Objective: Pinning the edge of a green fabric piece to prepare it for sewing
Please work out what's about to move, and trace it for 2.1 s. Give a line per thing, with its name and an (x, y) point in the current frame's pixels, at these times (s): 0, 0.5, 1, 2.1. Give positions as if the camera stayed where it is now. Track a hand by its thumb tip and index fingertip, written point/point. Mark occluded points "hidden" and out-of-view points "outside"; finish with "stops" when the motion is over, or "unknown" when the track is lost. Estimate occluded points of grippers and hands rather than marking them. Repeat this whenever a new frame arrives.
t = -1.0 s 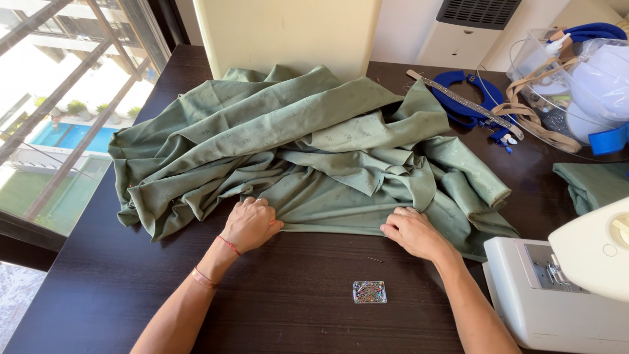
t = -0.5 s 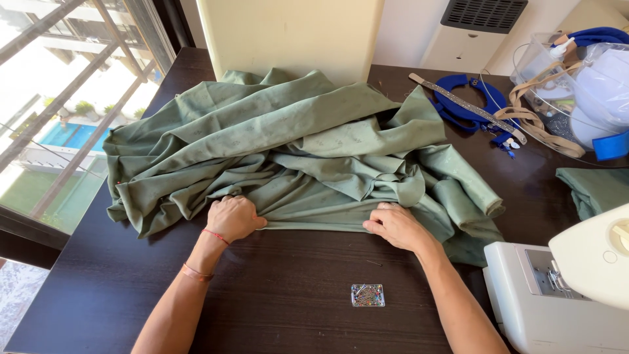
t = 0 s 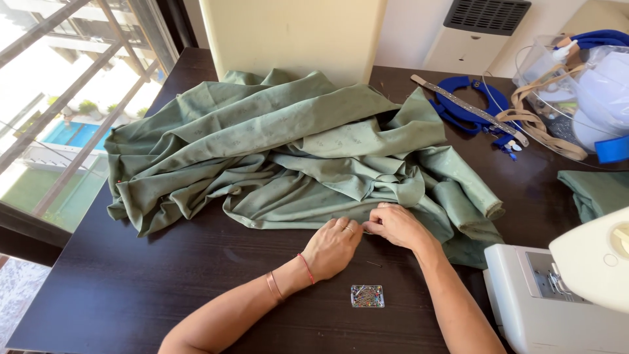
sewing pin: (374, 264) (376, 261) hidden (356, 230)
left hand: (355, 239)/(359, 231) (355, 247)/(360, 224) (352, 243)/(359, 225) (346, 246)/(344, 239)
right hand: (366, 226)/(376, 229) (381, 273)/(382, 267) (362, 223)/(367, 228) (362, 228)/(363, 230)

